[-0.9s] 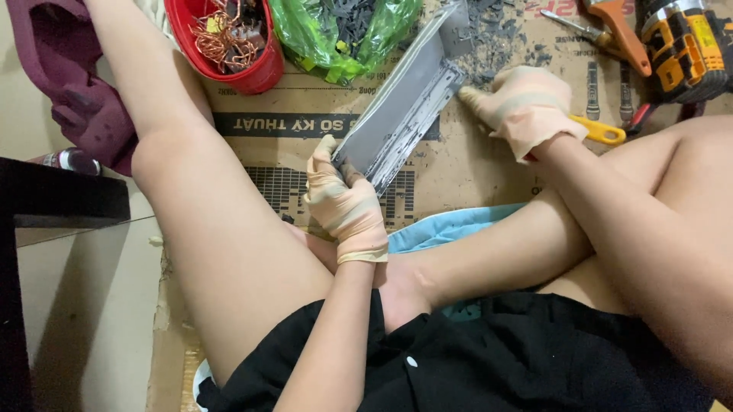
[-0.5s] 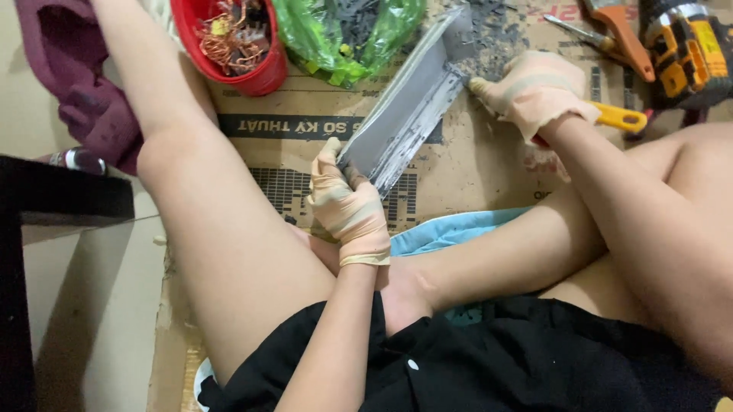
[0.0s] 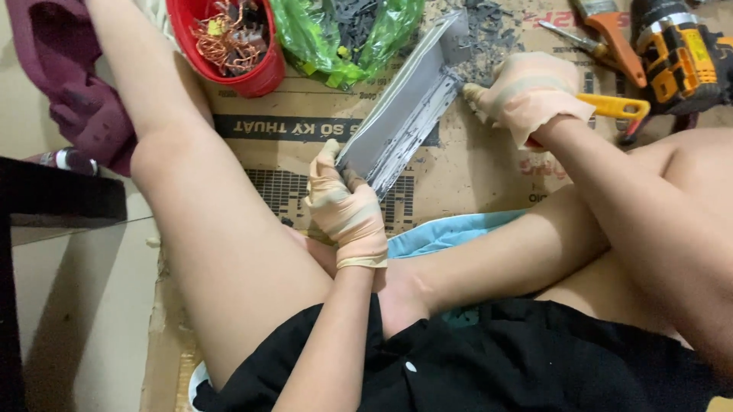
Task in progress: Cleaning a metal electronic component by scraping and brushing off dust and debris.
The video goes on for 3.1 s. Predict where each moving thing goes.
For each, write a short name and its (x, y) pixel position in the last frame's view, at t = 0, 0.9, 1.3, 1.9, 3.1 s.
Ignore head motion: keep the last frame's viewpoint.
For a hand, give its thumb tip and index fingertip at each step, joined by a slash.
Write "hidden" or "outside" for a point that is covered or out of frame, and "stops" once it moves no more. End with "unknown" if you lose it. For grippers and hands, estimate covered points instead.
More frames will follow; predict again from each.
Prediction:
yellow-handled scraper: (555, 97) (552, 103) (543, 113) (535, 121) (531, 136)
left hand: (347, 175)/(334, 144) (349, 177)/(336, 143) (347, 170)/(341, 144) (348, 172)/(341, 145) (402, 115)/(348, 79)
right hand: (476, 94)/(514, 112) (472, 97)/(511, 114) (466, 102)/(489, 110) (460, 105)/(492, 111) (463, 110)/(490, 131)

